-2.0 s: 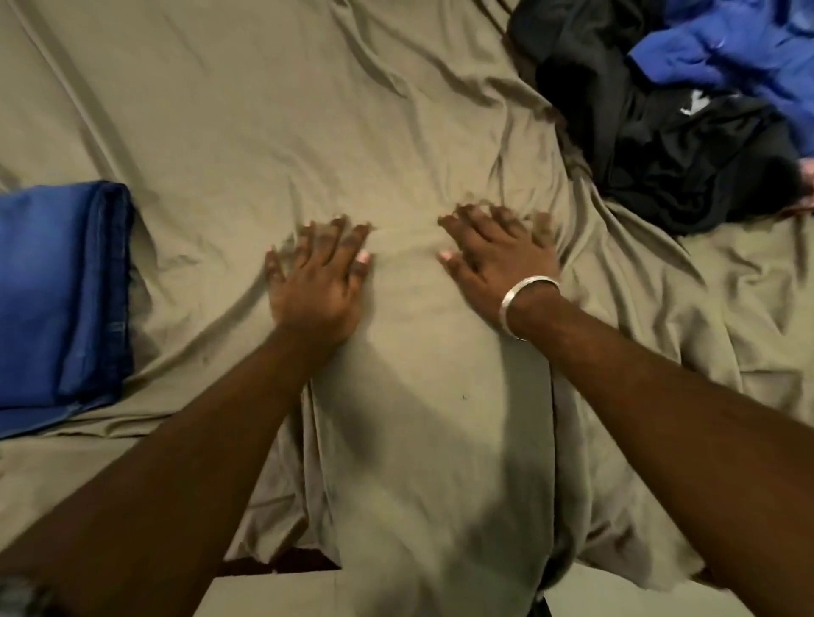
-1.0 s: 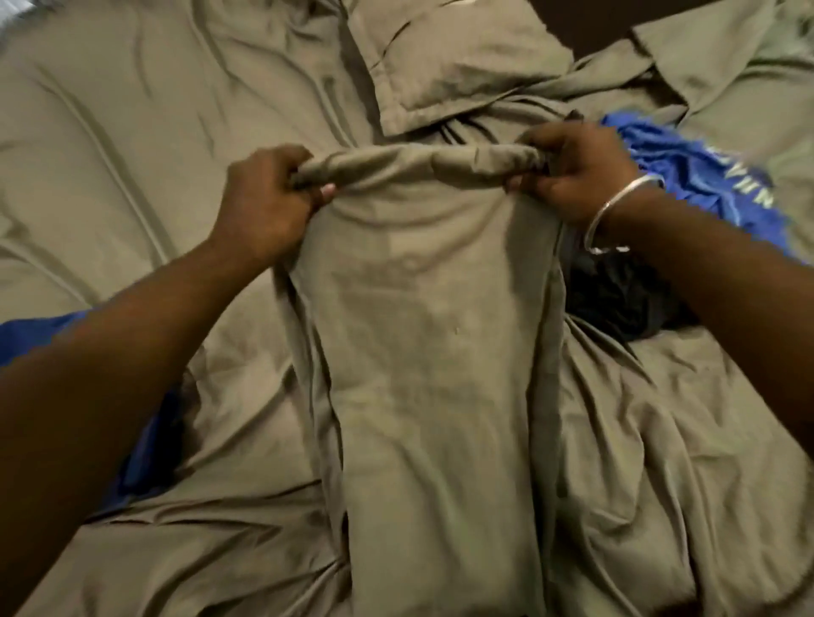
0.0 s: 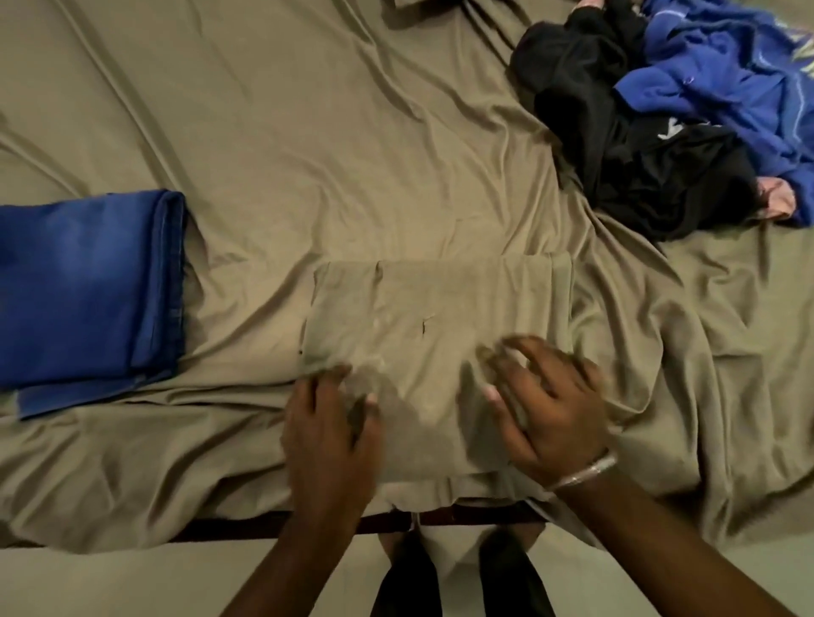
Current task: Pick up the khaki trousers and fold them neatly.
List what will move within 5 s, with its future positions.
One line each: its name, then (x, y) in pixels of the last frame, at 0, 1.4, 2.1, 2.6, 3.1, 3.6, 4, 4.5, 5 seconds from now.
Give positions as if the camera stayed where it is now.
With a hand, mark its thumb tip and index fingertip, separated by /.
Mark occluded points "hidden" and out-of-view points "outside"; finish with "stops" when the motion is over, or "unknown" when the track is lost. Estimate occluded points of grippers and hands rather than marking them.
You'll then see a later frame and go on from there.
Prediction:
khaki trousers: (439, 363) (453, 379) (506, 365) (320, 289) outside outside outside (64, 268) (64, 268)
left hand: (369, 396)/(348, 373) (368, 380)/(365, 390) (423, 335)/(419, 328) (183, 280)/(239, 270) outside outside (44, 323)/(21, 278) (258, 303)/(255, 270) (606, 272)/(604, 233)
right hand: (493, 383)/(494, 354) (385, 266)/(391, 249) (546, 296)/(541, 311) (459, 242)/(453, 217) (86, 196)/(94, 193) (95, 291)/(157, 248) (92, 325)/(161, 274) (398, 312)/(424, 285) (662, 336)/(688, 295)

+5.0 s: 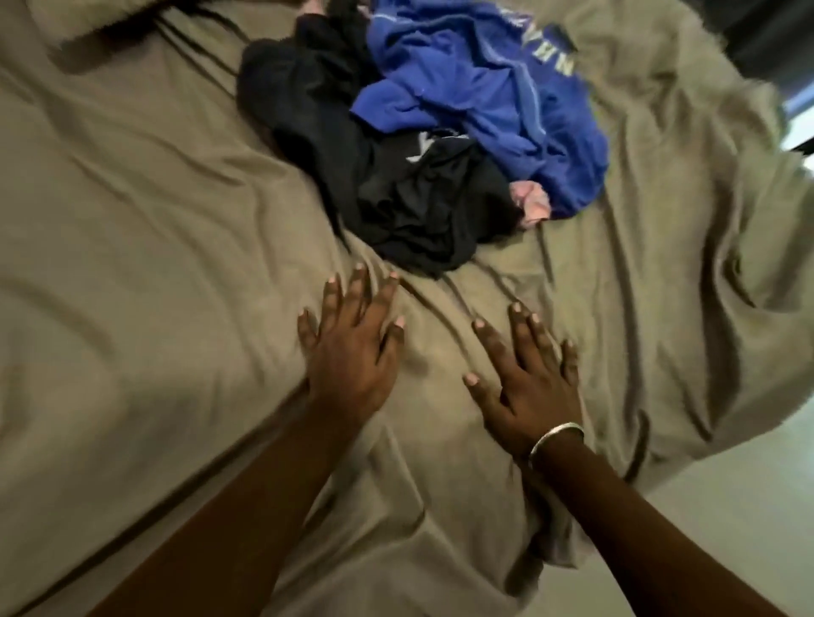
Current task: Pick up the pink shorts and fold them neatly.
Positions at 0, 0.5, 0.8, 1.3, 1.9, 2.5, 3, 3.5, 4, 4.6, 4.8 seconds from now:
pink patterned shorts: (529, 201) (529, 201) (529, 201) (529, 201) (542, 201) (691, 319) outside outside outside outside outside
dark gray polo shirt: (362, 159) (362, 159) (400, 155) (428, 168) (461, 171) (461, 171) (461, 171) (461, 171) (461, 171) (461, 171) (416, 201)
blue printed shirt: (490, 95) (490, 95) (490, 95) (490, 95) (490, 95) (490, 95) (490, 95) (490, 95) (490, 95) (490, 95) (586, 286)
left hand: (398, 324)/(389, 277) (415, 309)/(389, 268) (415, 309)/(386, 269) (417, 314)/(379, 275) (409, 329)/(374, 284) (439, 297)/(410, 298) outside (801, 153)/outside unknown
right hand: (475, 373)/(488, 319) (477, 229)/(474, 181) (523, 216)/(529, 234) (549, 271)/(557, 245) (554, 203)/(549, 212) (769, 421)/(737, 438) outside/(711, 329) unknown

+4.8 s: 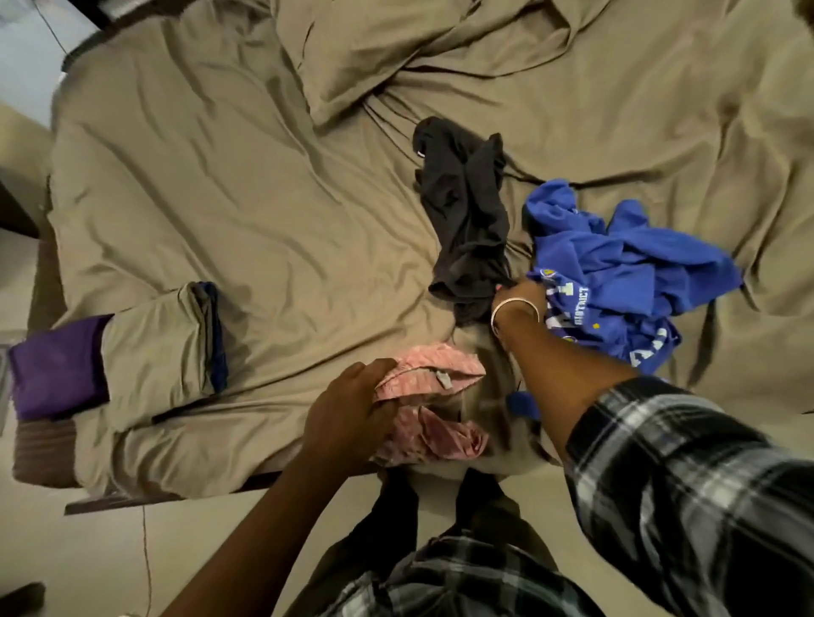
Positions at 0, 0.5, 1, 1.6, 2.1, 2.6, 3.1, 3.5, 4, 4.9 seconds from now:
pink patterned shorts: (430, 405) (437, 371) (382, 316) (220, 393) (161, 427) (131, 333) outside outside outside outside
dark gray polo shirt: (464, 219) (548, 121) (536, 199) (518, 227) stops
blue printed shirt: (621, 280) (626, 228) (604, 205) stops
left hand: (394, 398)/(394, 354) (407, 307)/(411, 281) (352, 252)/(362, 233) (161, 330)/(166, 327) (53, 346)/(17, 363) outside outside unknown
right hand: (498, 289)/(514, 288) (655, 18)/(664, 43) (501, 250)/(526, 224) (307, 309)/(271, 296) (301, 334)/(273, 343) (155, 110)/(164, 101) unknown

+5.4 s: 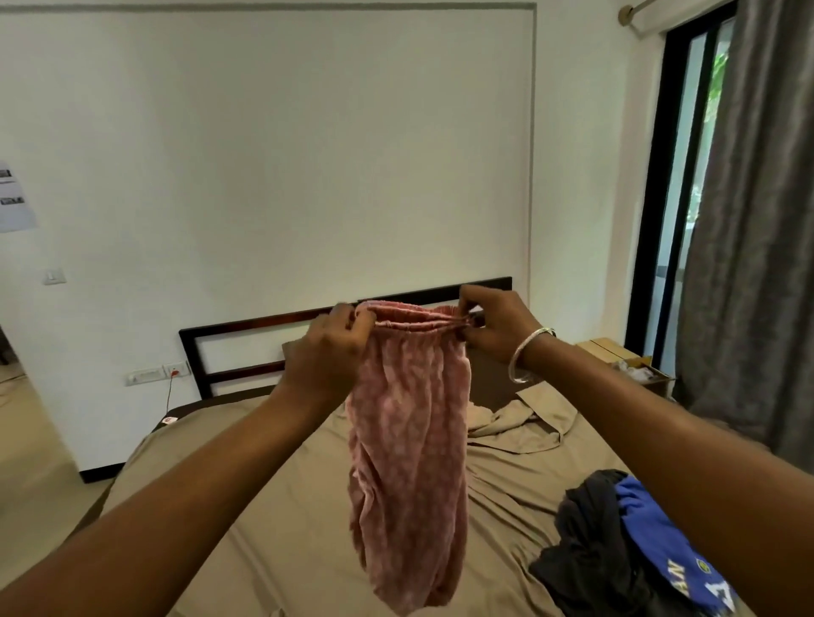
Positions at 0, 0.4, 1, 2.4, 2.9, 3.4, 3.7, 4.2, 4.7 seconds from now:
pink patterned shorts: (410, 452) (395, 452) (461, 470) outside outside outside outside outside outside
left hand: (362, 341)/(363, 319) (337, 337)/(362, 329) (387, 389)/(407, 380) outside (415, 582)/(399, 573) outside outside outside outside
right hand: (457, 331)/(459, 323) (432, 316)/(438, 306) (480, 375)/(475, 367) outside (469, 566)/(468, 555) outside outside outside outside

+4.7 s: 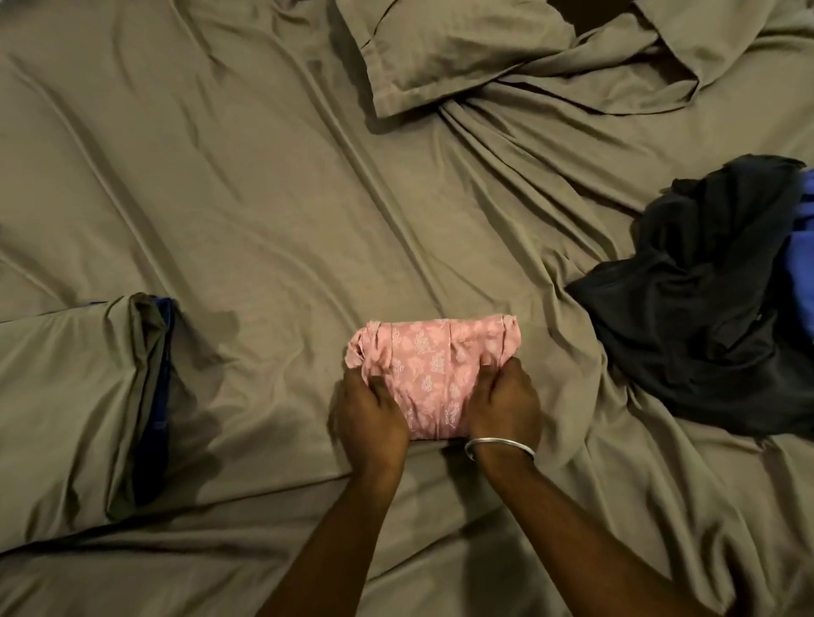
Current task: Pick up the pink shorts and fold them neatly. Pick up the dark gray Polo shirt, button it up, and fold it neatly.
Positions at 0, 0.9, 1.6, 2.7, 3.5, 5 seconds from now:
pink patterned shorts: (435, 375) (419, 402) (284, 369) (278, 373) stops
dark gray polo shirt: (700, 299) (700, 299) (700, 299) (700, 299) outside outside
left hand: (371, 370)/(366, 373) (343, 335)/(361, 356) (271, 352)/(250, 314) (688, 413)/(619, 312) (651, 388)/(606, 323) outside
right hand: (492, 355)/(496, 368) (500, 342)/(497, 364) (339, 313)/(345, 311) (734, 321)/(764, 302) outside outside

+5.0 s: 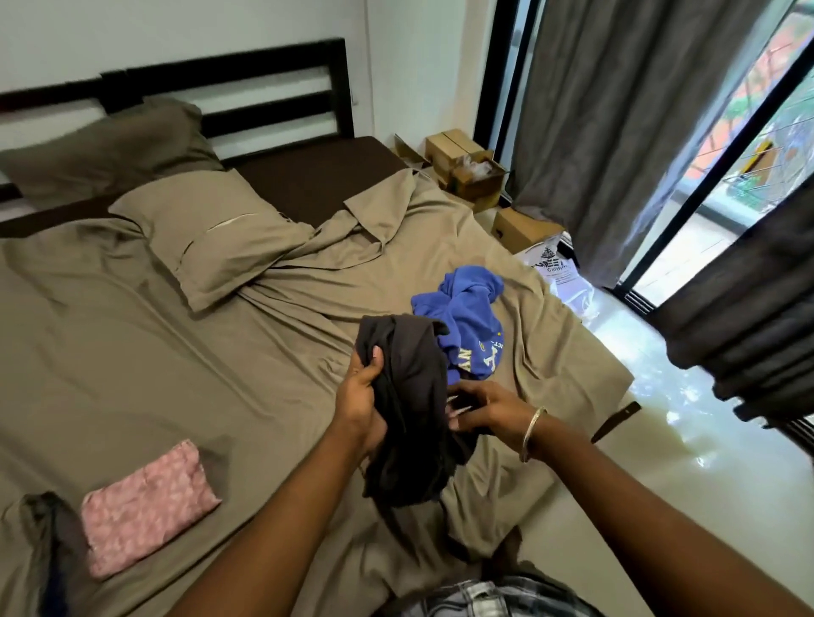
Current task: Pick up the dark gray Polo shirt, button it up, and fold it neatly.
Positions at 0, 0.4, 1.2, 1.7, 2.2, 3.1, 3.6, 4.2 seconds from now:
dark gray polo shirt: (410, 407) (443, 386) (455, 387) (455, 392) (472, 361) (369, 410) (363, 421) (378, 369)
blue printed shirt: (464, 318) (464, 318) (459, 313) (491, 293) (534, 332) stops
left hand: (383, 351)/(385, 336) (428, 332)/(410, 340) (459, 377)/(455, 365) (455, 370)/(445, 353) (468, 344)/(483, 323) (279, 362)/(323, 356) (275, 371)/(279, 353) (303, 336)/(285, 309)
right hand: (456, 436)/(437, 402) (491, 340)/(496, 355) (459, 351)/(446, 335) (532, 253)/(553, 257) (504, 346)/(497, 329) (369, 371)/(382, 369) (386, 339)/(378, 338) (342, 242)/(327, 228)

